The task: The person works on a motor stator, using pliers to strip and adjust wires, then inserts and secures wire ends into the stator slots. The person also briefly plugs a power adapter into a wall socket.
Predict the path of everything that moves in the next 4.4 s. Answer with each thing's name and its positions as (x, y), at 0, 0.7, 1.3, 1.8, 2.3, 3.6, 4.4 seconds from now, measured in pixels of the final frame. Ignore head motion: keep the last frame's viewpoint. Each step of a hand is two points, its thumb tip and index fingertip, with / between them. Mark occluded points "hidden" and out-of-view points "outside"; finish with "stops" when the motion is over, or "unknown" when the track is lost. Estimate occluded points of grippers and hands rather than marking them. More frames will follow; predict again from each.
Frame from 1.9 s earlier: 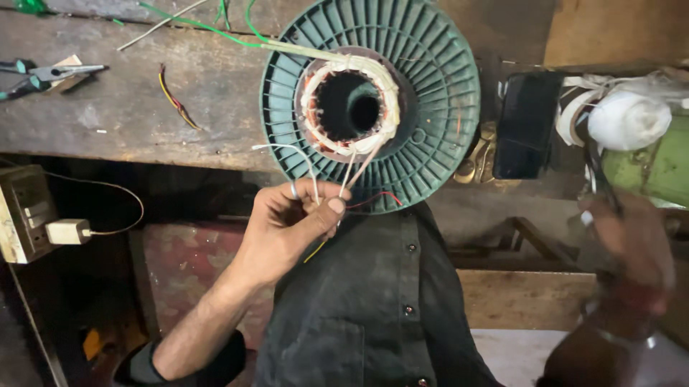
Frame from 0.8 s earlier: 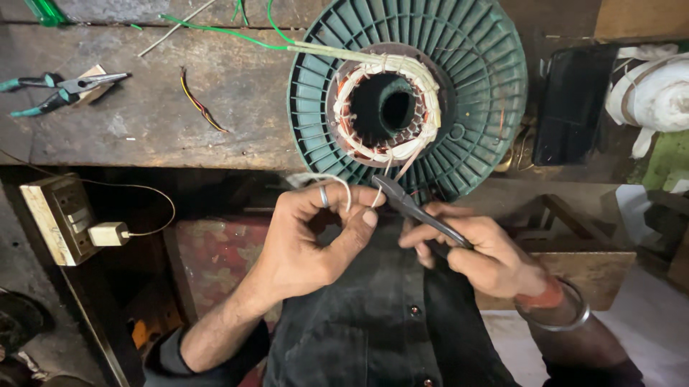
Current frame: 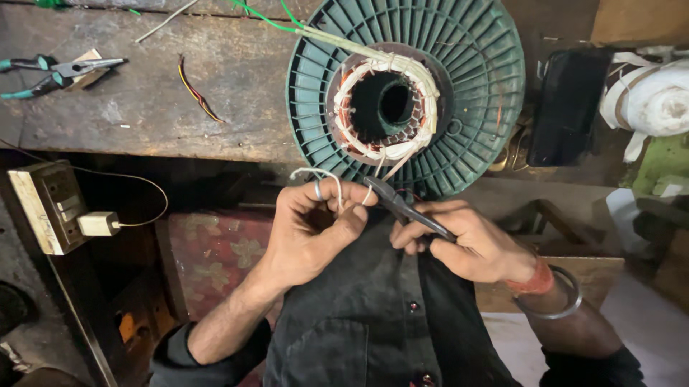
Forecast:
black cutting pliers: (409, 213) (520, 114) (463, 93) stops
piece of white binding cord: (328, 176) (232, 148) (263, 160) (269, 172) (380, 142) (391, 158) (391, 159)
wound motor stator with lead wires: (385, 108) (385, 108) (385, 108) (385, 108) (385, 108) (381, 91) (367, 92)
left hand: (361, 214)/(370, 203) (255, 151)/(265, 132) (292, 178)/(315, 160) (302, 186)/(324, 158) (325, 190)/(362, 151) (354, 163)/(386, 142) (356, 163)/(373, 141)
right hand: (441, 244)/(409, 245) (493, 174)/(506, 136) (348, 209)/(362, 187) (346, 205)/(356, 191) (392, 160)/(405, 141) (391, 167)/(406, 157) (394, 168)/(404, 149)

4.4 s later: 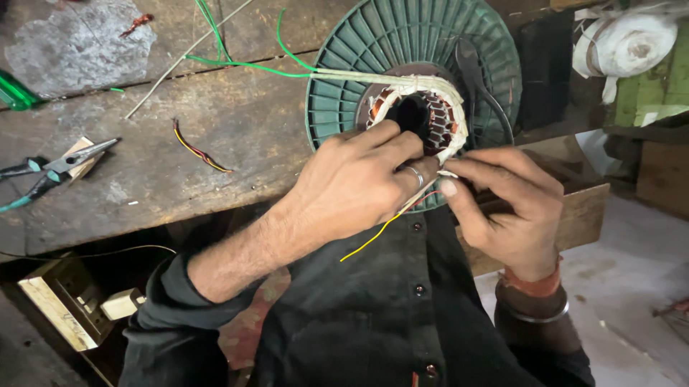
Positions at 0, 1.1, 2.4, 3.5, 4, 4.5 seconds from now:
piece of white binding cord: (446, 173) (440, 166) (435, 170) (450, 180) (443, 181) (436, 183)
wound motor stator with lead wires: (417, 120) (414, 117) (421, 123) (419, 132) (414, 134) (417, 128)
left hand: (416, 185)/(427, 161) (415, 185)/(429, 164) (419, 179)/(420, 166) (426, 220)/(446, 178) (437, 209)/(438, 197) (431, 196)/(431, 191)
right hand: (446, 179)/(455, 161) (448, 171)/(454, 169) (429, 178)/(443, 158) (463, 183)/(465, 170) (443, 178)/(445, 169) (434, 192)/(440, 181)

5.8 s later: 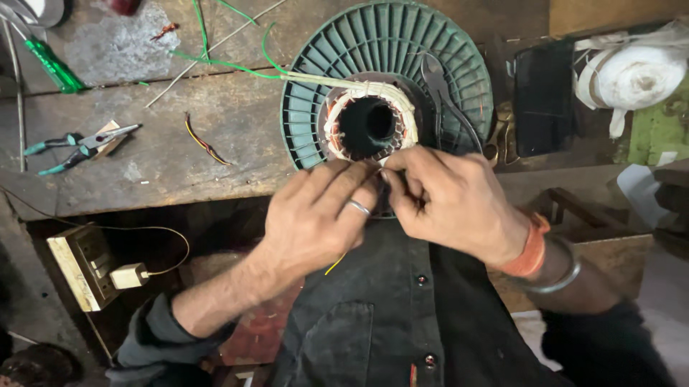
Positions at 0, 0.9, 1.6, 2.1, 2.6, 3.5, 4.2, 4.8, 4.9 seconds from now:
piece of white binding cord: hidden (319, 175) (360, 173) (390, 171) (390, 175) (389, 181) (386, 166) hidden hidden
wound motor stator with lead wires: (370, 124) (370, 127) (369, 127) (372, 125) (372, 122) (371, 123) (370, 128) (379, 130) (384, 133)
left hand: (360, 214)/(371, 179) (364, 192)/(365, 188) (374, 194)/(366, 203) (381, 182)/(365, 167) (376, 192)/(388, 169) (370, 196)/(374, 194) (361, 191)/(373, 184) (364, 182)/(358, 174) (366, 183)/(362, 172)
right hand: (391, 179)/(394, 167) (390, 168)/(402, 164) (394, 171)/(405, 158) (403, 177)/(403, 177) (404, 176)/(404, 177) (401, 182)/(392, 159) (398, 180)/(404, 171) stops

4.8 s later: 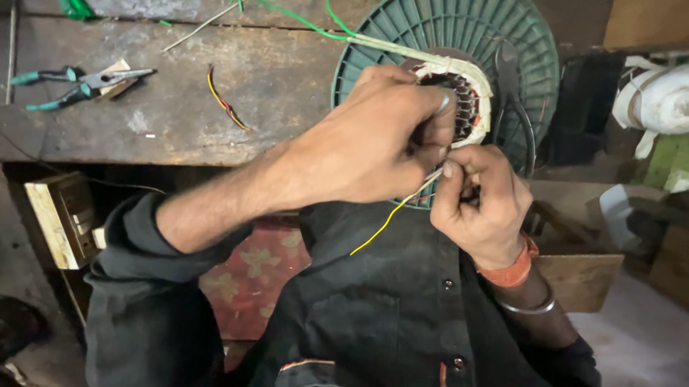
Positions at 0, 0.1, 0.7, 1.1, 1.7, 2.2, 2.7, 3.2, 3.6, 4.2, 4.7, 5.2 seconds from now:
piece of white binding cord: hidden hidden hidden hidden hidden (345, 157) (343, 152) (342, 147) (339, 136) (338, 141) (334, 154) (320, 143)
wound motor stator with lead wires: (450, 102) (453, 107) (449, 115) (450, 108) (432, 97) (440, 107) (432, 104) (430, 103) (431, 104) (430, 109) (435, 110) (439, 110)
left hand: (428, 155)/(426, 145) (429, 157)/(428, 144) (421, 139)/(438, 87) (425, 148)/(431, 104) (427, 148)/(406, 164) (429, 189)/(396, 193) (427, 185)/(400, 187) (427, 177)/(388, 194) (426, 167)/(392, 187) (416, 164)/(377, 185) (420, 169)/(394, 186) (419, 175)/(427, 163)
right hand: (451, 158)/(460, 157) (451, 159)/(458, 156) (446, 186)/(439, 151) (461, 161)/(466, 142) (438, 153)/(444, 142) (457, 168)/(457, 151) (451, 165)/(439, 148) (453, 159)/(430, 154) (446, 171)/(455, 157) (448, 156)/(469, 146) (453, 161)/(450, 139) (459, 173)/(465, 161)

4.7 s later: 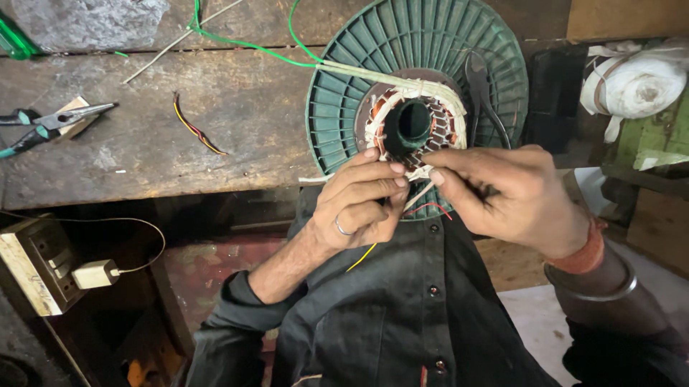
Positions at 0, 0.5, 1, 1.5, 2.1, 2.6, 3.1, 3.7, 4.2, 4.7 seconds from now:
piece of white binding cord: (317, 180) (302, 168) (320, 148) (314, 160) (429, 168) (422, 173) (417, 176) (322, 184) (318, 138) (476, 190)
left hand: (405, 186)/(381, 207) (404, 192)/(411, 183) (397, 186)/(393, 180) (388, 194)/(384, 188) (401, 201)/(424, 175) (411, 208)/(422, 197) (404, 209)/(424, 200) (404, 206)/(417, 193) (413, 198)/(425, 195) (408, 186)/(421, 163)
right hand: (437, 177)/(432, 156) (444, 187)/(449, 176) (445, 180)/(453, 173) (439, 174)/(446, 168) (443, 168)/(439, 152) (437, 177)/(442, 169) (443, 175)/(443, 171) (436, 170)/(441, 166) (442, 163)/(441, 158) (495, 177)/(495, 169)

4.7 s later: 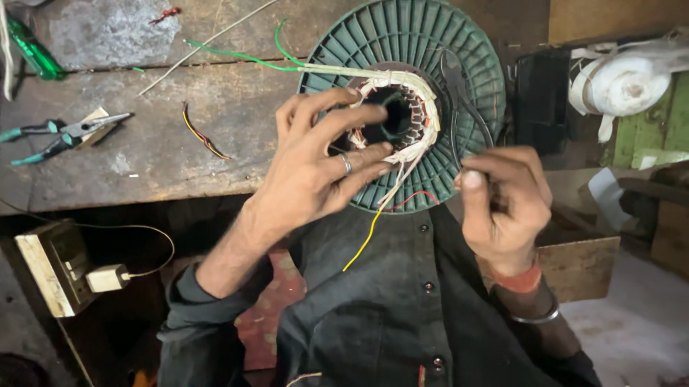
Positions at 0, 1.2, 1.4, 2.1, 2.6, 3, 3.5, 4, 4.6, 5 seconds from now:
black cutting pliers: (460, 103) (460, 103) (460, 103) (460, 103) (460, 103) (460, 103) (460, 103) (451, 171) (409, 210) (414, 202)
piece of white binding cord: (452, 178) (436, 193) (436, 192) (435, 198) (419, 215) (417, 216) (397, 216) (380, 207) (377, 168) (379, 167)
wound motor stator with lead wires: (393, 116) (412, 126) (412, 127) (409, 125) (383, 118) (380, 114) (376, 118) stops
left hand: (386, 174)/(394, 150) (406, 175)/(397, 162) (407, 177)/(397, 160) (413, 181)/(401, 155) (386, 193)/(402, 158) (378, 193)/(398, 168) (375, 193)/(377, 181) (372, 184)/(364, 180) (366, 186)/(366, 177) (366, 196)/(374, 175)
right hand: (469, 165)/(469, 157) (483, 213)/(464, 225) (481, 215)/(463, 223) (472, 222)/(453, 230) (425, 253)/(412, 243) (428, 248)/(418, 243) (468, 181)/(478, 176) (460, 201)/(466, 186) (458, 271)/(397, 244) (451, 256)/(395, 229)

